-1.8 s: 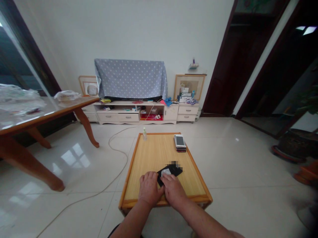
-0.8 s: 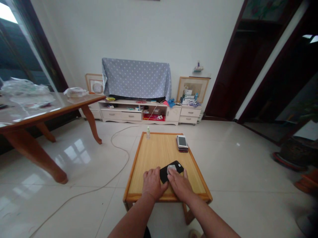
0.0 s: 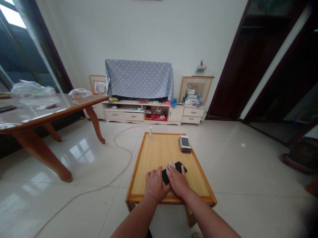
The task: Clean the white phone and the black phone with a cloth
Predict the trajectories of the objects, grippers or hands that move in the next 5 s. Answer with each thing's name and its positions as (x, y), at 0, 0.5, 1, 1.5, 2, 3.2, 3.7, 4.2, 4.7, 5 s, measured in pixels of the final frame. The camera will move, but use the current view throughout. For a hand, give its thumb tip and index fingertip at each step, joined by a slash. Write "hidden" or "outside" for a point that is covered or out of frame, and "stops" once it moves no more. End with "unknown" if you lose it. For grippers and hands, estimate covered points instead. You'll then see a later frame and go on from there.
small white cloth: (171, 166) (180, 163) (182, 168) (186, 171) (187, 173) (178, 174) (180, 169) (178, 170) (182, 166) (175, 169)
left hand: (168, 182)/(163, 169) (169, 184)/(163, 169) (169, 184)/(164, 170) (170, 184)/(165, 172) (170, 184)/(165, 173) (170, 184)/(167, 175) stops
right hand: (168, 174)/(165, 168) (178, 170)/(175, 163) (178, 177)/(176, 170) (182, 180)/(180, 172) (185, 180)/(185, 172) (180, 176)/(178, 177) (177, 178)/(174, 174) (174, 177)/(172, 172) (179, 171)/(178, 167) (174, 176)/(171, 171)

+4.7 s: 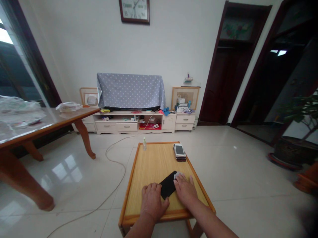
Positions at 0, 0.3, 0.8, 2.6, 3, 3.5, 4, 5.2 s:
black smartphone: (170, 184) (171, 184) (172, 184) (171, 187) (172, 188) (172, 187) (173, 185) (175, 191)
small white cloth: (178, 176) (171, 180) (179, 176) hidden (178, 183) (180, 189) (183, 186) (185, 186)
left hand: (167, 199)/(163, 189) (167, 197)/(164, 189) (168, 198)/(164, 187) (166, 198)/(161, 184) (168, 198)/(163, 186) (169, 201)/(162, 186) (168, 201)/(163, 182) (167, 205)/(171, 199)
right hand: (175, 182)/(174, 178) (171, 188)/(167, 183) (181, 177)/(179, 174) unknown

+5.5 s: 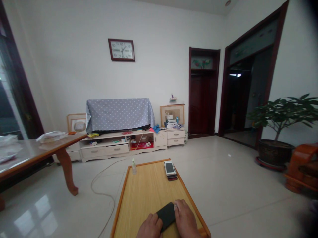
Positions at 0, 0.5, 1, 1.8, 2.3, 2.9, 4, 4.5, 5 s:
black smartphone: (166, 216) (165, 217) (161, 218) (159, 216) stops
small white cloth: (175, 208) (174, 209) (174, 210) (155, 218) (151, 219) (162, 204) (150, 223) (149, 218) (157, 204)
left hand: (157, 237)/(161, 228) (157, 237)/(159, 220) outside/(152, 220) (149, 237)/(149, 220) (147, 235)/(148, 220) (153, 234)/(147, 219) (151, 235)/(147, 220) (150, 234)/(146, 215) (153, 234)/(146, 214)
right hand: (178, 207)/(174, 207) (174, 216)/(169, 214) (178, 211)/(174, 212) (153, 231)/(151, 225) (149, 233)/(147, 226) (157, 220)/(156, 216) (152, 232)/(150, 221) (151, 227)/(149, 219) (156, 215)/(153, 208)

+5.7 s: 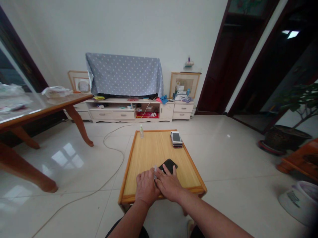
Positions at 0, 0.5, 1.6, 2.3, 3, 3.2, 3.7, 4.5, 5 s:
small white cloth: (156, 171) (156, 173) (165, 173) (164, 171) (169, 160) (162, 166) (157, 170) (165, 170) (172, 164)
right hand: (158, 178)/(154, 170) (159, 183)/(154, 177) (168, 180)/(166, 171) (166, 178)/(164, 170) (168, 167)/(167, 161) (164, 170)/(162, 163) (157, 178)/(154, 170) (168, 178)/(166, 171) (171, 172)/(170, 166)

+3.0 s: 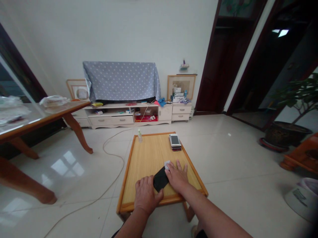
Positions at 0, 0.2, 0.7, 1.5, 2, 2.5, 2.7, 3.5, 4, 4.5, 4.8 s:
small white cloth: (167, 165) (160, 171) (155, 176) (164, 176) (171, 168) (166, 171) (168, 172) (168, 177) (165, 175) (161, 184) (156, 180)
right hand: (167, 172)/(165, 166) (162, 176)/(160, 168) (155, 185)/(152, 176) (167, 184)/(164, 176) (170, 177)/(169, 171) (169, 175)/(166, 170) (173, 172)/(170, 167) (171, 172)/(170, 174) (165, 182)/(162, 178) (160, 192)/(157, 190) (155, 190)/(152, 188)

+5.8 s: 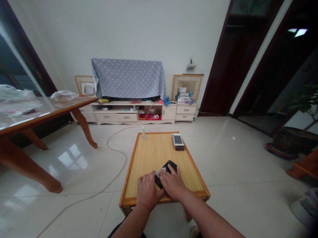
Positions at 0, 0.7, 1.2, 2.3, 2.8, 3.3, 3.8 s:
small white cloth: (161, 172) (171, 161) (175, 167) (174, 171) (172, 173) hidden hidden
left hand: (161, 186)/(155, 173) (164, 185)/(159, 175) (166, 184)/(160, 176) (166, 186)/(164, 177) (165, 190)/(162, 179) unknown
right hand: (163, 176)/(158, 173) (168, 167)/(168, 162) (173, 174)/(171, 168) (177, 183)/(170, 173) (176, 186)/(168, 176) unknown

